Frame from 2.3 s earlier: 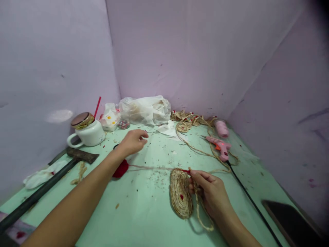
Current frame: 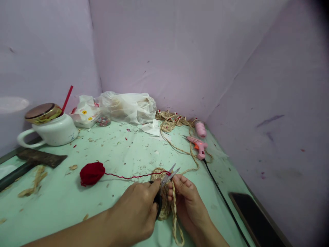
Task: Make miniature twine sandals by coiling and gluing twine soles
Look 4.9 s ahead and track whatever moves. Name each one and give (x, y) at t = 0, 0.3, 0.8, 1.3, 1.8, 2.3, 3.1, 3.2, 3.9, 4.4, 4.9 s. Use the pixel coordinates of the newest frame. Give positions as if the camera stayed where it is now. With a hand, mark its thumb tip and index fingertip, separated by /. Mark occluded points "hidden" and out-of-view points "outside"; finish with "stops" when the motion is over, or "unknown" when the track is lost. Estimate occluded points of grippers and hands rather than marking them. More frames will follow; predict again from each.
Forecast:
black-handled scissors: (162, 184) (163, 184) (163, 186) (138, 161) (113, 132) (115, 142) stops
braided twine cord: (174, 205) (173, 205) (173, 208) (186, 198) (190, 193) (183, 191) (158, 169) (157, 161) (160, 150) (166, 168) (166, 173)
left hand: (154, 206)/(166, 190) (156, 206)/(166, 194) (154, 211)/(163, 204) (136, 171)/(136, 169) (114, 137)/(111, 127) (114, 145)/(115, 136) (141, 148)/(138, 152) (136, 142)/(133, 146) (145, 154)/(139, 159) (160, 179)/(154, 191) (157, 184)/(150, 193)
right hand: (172, 176)/(173, 184) (172, 176)/(172, 185) (170, 180)/(171, 188) (180, 169)/(180, 173) (185, 166)/(185, 165) (178, 171)/(176, 166) (178, 192)/(171, 183) (183, 183)/(175, 178) (182, 157)/(179, 159) (162, 166)/(160, 176) (173, 158)/(168, 161)

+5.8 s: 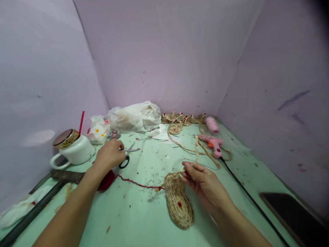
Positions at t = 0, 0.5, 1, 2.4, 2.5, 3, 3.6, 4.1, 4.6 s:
black-handled scissors: (126, 154) (128, 145) (170, 180) (169, 178) (169, 178) (170, 179) (126, 143) (120, 149) (120, 149)
braided twine cord: (177, 174) (178, 173) (182, 163) (179, 173) (179, 173) (180, 174) (176, 167) (175, 173) (180, 181)
left hand: (124, 152)/(125, 151) (127, 151)/(126, 152) (167, 195)/(173, 177) (164, 196)/(169, 169) (164, 197)/(169, 170) (164, 198)/(173, 174) (127, 147)/(125, 148) (166, 177)/(168, 182) (176, 186)/(172, 196)
right hand: (185, 165)/(185, 165) (187, 163)/(186, 166) (188, 163)/(191, 164) (180, 172)/(188, 174) (180, 173)/(188, 174) (181, 173)/(189, 176) (182, 167)/(186, 167) (181, 167)/(181, 173) unknown

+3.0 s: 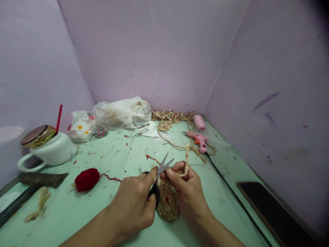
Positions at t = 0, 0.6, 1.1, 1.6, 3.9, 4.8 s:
black-handled scissors: (157, 176) (112, 140) (105, 147) stops
braided twine cord: (167, 170) (163, 163) (162, 170) (167, 177) (172, 177) (170, 175)
left hand: (151, 195)/(160, 171) (113, 144)/(111, 146) (153, 174)/(155, 178) (163, 182)/(158, 192) (146, 205)/(146, 210) (144, 193)/(140, 195)
right hand: (168, 170)/(176, 172) (169, 163)/(173, 163) (168, 163)/(168, 170) unknown

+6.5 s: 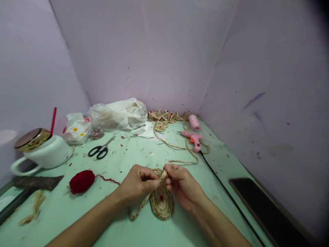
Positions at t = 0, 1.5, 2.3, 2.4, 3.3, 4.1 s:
braided twine cord: (151, 191) (157, 171) (157, 171) (155, 168) (159, 166) (157, 170)
left hand: (164, 184)/(161, 189) (158, 175)/(157, 180) (158, 176)/(159, 178) (157, 179)/(160, 173) (150, 185)/(150, 188) (144, 175)/(147, 182)
right hand: (162, 165)/(165, 173) (166, 169)/(159, 166) (166, 171)/(156, 163) (172, 164)/(163, 162) (173, 162)/(161, 155) (171, 167)/(168, 168)

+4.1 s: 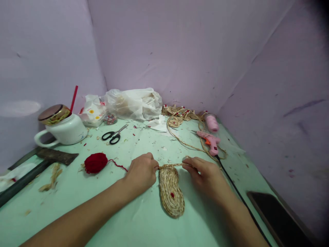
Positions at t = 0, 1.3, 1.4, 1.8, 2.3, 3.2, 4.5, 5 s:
coiled twine sole: (171, 191) (171, 190) (171, 190) (170, 191) (171, 188) (168, 186) (166, 173) (165, 171)
left hand: (156, 167)/(158, 175) (158, 171)/(165, 173) (162, 170)/(164, 173) (159, 171)/(162, 172) (163, 167)/(163, 165) (165, 166)/(160, 164) (163, 165)/(159, 166) unknown
right hand: (185, 165)/(181, 165) (178, 166)/(173, 168) (177, 166)/(173, 167) (176, 173)/(176, 168) (176, 170)/(180, 167) (173, 173)/(176, 165) (170, 174)/(168, 163) unknown

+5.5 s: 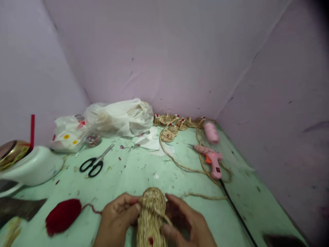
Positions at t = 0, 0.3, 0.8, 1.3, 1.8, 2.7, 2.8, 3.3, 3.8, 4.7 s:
coiled twine sole: (152, 224) (151, 241) outside (155, 246) (154, 245) (152, 244) (153, 245) (153, 245) (156, 242) (160, 241)
left hand: (143, 208)/(140, 209) (144, 212)/(140, 211) (146, 222)/(141, 218) (147, 222)/(142, 218) (145, 220)/(141, 215) (146, 217)/(140, 213) (146, 217)/(141, 213) (147, 218)/(141, 215) (148, 220)/(144, 210) (149, 219)/(151, 209)
right hand: (164, 230)/(162, 199) (171, 224)/(170, 229) (168, 228)/(166, 226) (167, 224)/(167, 219) (166, 222)/(168, 221) (165, 216)/(168, 216) (165, 219)/(168, 216) (165, 223)/(169, 216) (168, 220)/(171, 214) (169, 218)/(173, 214)

